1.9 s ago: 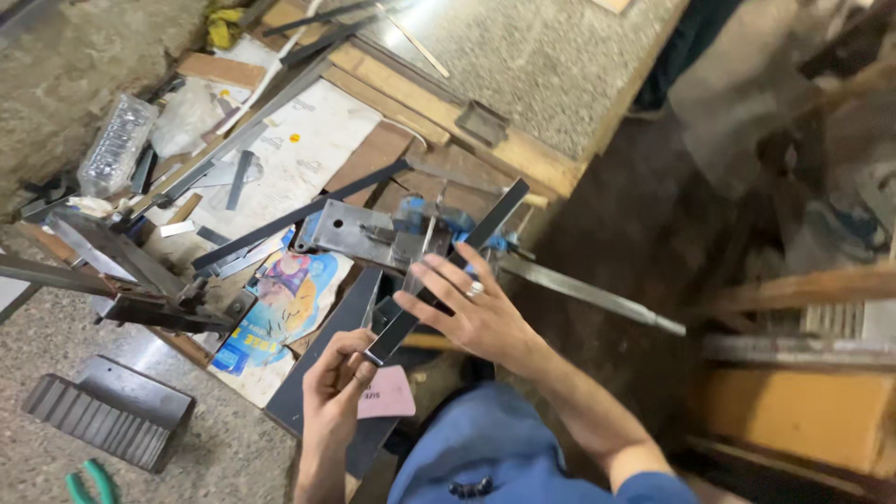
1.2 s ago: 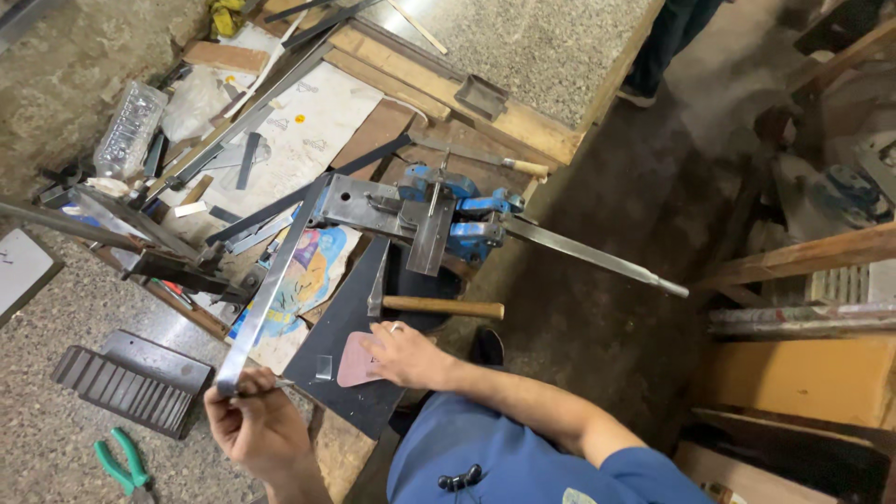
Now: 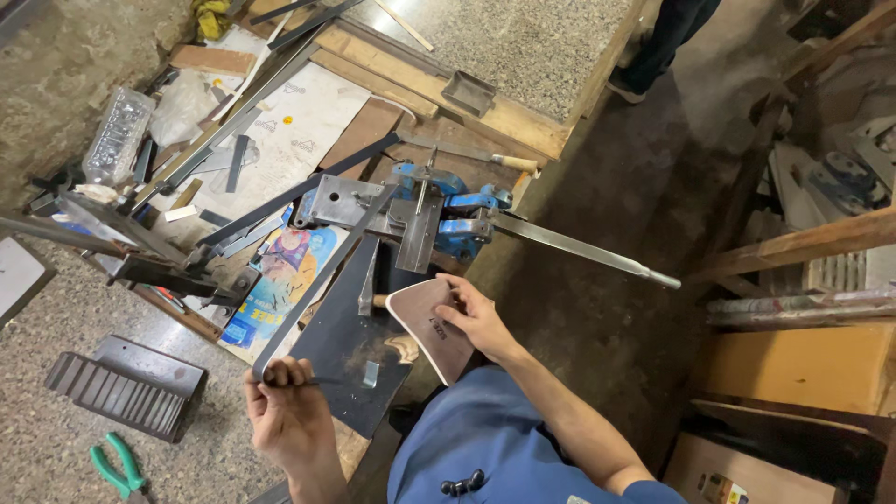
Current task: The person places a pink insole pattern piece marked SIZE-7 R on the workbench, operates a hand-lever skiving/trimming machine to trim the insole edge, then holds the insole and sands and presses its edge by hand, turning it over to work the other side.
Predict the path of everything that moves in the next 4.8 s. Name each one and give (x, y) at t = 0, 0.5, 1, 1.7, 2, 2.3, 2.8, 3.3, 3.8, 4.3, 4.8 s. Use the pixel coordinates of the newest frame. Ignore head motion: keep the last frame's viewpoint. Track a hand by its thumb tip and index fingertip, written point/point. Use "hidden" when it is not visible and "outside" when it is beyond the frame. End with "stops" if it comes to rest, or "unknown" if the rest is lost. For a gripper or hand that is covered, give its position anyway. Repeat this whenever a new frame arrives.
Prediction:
bent steel strip: (311, 291) (344, 284) (367, 283) (384, 280) (384, 279) (391, 284) (415, 287) (442, 274) (446, 285) (448, 305) (450, 301)
pink SIZE-7 R pattern piece: (434, 326) (457, 319) (462, 311) (454, 317) (450, 315) (443, 313) (423, 316) (418, 333) (421, 342) (438, 361) (420, 359)
left hand: (265, 384)/(267, 381) (290, 367)/(292, 363) (312, 360)/(315, 358) (325, 358)/(331, 355) (326, 357)/(332, 354) (334, 356)/(340, 355) (354, 358)/(358, 342) (388, 334)/(398, 333) (396, 345)/(407, 343) (411, 375)/(424, 359) (405, 372)/(401, 344)
right hand: (437, 310)/(437, 277) (461, 307)/(464, 278) (473, 297)/(478, 274) (468, 307)/(472, 280) (468, 306)/(471, 281) (466, 306)/(471, 277) (463, 311)/(469, 278) (480, 305)/(483, 272) (484, 321)/(486, 289) (500, 352)/(502, 321) (485, 353)/(486, 321)

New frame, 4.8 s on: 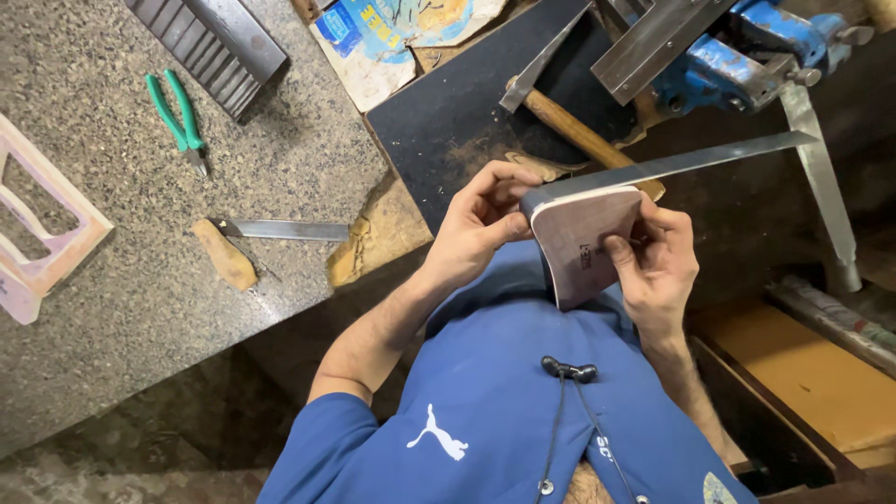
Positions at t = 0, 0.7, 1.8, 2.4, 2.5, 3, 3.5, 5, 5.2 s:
bent steel strip: (638, 171) (591, 156) (582, 159) (576, 164) (577, 165) (579, 165) (581, 161) (633, 158) (677, 149)
pink SIZE-7 R pattern piece: (581, 242) (543, 224) (547, 225) (552, 227) (553, 228) (555, 227) (556, 225) (598, 225) (623, 228)
left hand: (528, 219)/(535, 178) (488, 201)/(491, 187) (483, 211)/(481, 198) (492, 232)/(495, 199) (493, 233)/(496, 199) (494, 233)/(497, 197) (497, 231)/(498, 198) (545, 216)/(552, 188) (557, 209)/(566, 184)
right hand: (611, 240)/(640, 207) (569, 222)/(586, 186) (522, 266)/(589, 183) (518, 270)/(598, 182) (517, 270)/(599, 183) (519, 270)/(600, 183) (520, 269)/(603, 181) (552, 260)/(661, 182) (572, 253)/(696, 181)

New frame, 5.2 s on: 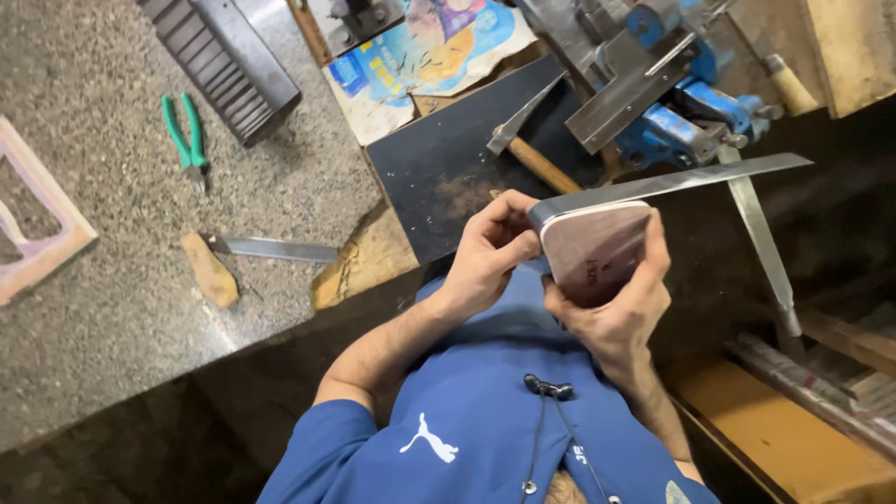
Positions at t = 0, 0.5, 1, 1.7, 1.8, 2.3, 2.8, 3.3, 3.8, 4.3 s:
bent steel strip: (637, 189) (646, 176) (548, 142) (420, 126) (440, 133) (720, 221) (737, 204) (723, 220) stops
pink SIZE-7 R pattern piece: (592, 252) (588, 245) (529, 222) (439, 179) stops
wooden-handled hammer: (540, 164) (540, 164) (540, 164) (540, 164) (538, 155) (707, 310) (687, 357) (704, 328) (731, 310) (704, 293)
left hand: (535, 236)/(543, 215) (526, 227)/(538, 208) (480, 215)/(480, 200) (443, 232)/(440, 215) (446, 240)/(447, 228) (609, 280)/(628, 273) (675, 241)/(683, 233) (668, 235)/(680, 232) (677, 239)/(696, 225) (667, 239)/(686, 229)
right hand: (547, 280)/(653, 216) (548, 271)/(660, 203) (513, 256)/(585, 165) (547, 167)/(564, 142) (547, 173)/(560, 152) (667, 303)/(669, 309) (655, 347)/(656, 353) (673, 329)/(696, 327) (688, 313)/(724, 306) (673, 303)/(695, 297)

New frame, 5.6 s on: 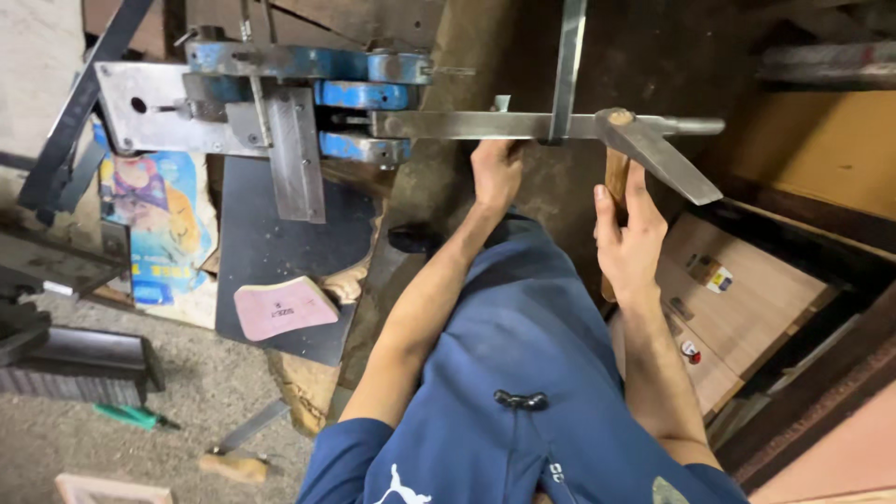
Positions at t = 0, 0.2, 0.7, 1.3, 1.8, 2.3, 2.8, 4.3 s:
bent steel strip: (568, 63) (569, 67) (573, 60) (563, 102) (274, 241) (144, 363) (179, 342) (292, 303)
pink SIZE-7 R pattern piece: (283, 308) (283, 308) (283, 308) (283, 308) (283, 308) (283, 308) (283, 308) (344, 351)
wooden-handled hammer: (617, 171) (610, 160) (576, 172) (647, 191) (424, 244) (345, 228) (357, 190) (357, 190)
left hand: (525, 131)/(528, 111) (525, 131)/(530, 110) (528, 125)/(533, 105) (515, 194)/(520, 184) (286, 343)/(273, 335) (209, 443)/(190, 448) (231, 414)/(221, 400) (320, 363)/(309, 336)
right hand: (593, 180)/(625, 140) (593, 186)/(626, 143) (573, 187)/(597, 149) (625, 212)/(670, 168) (431, 271)/(418, 222) (355, 250)/(335, 221) (330, 274)/(278, 255) (392, 315)/(367, 261)

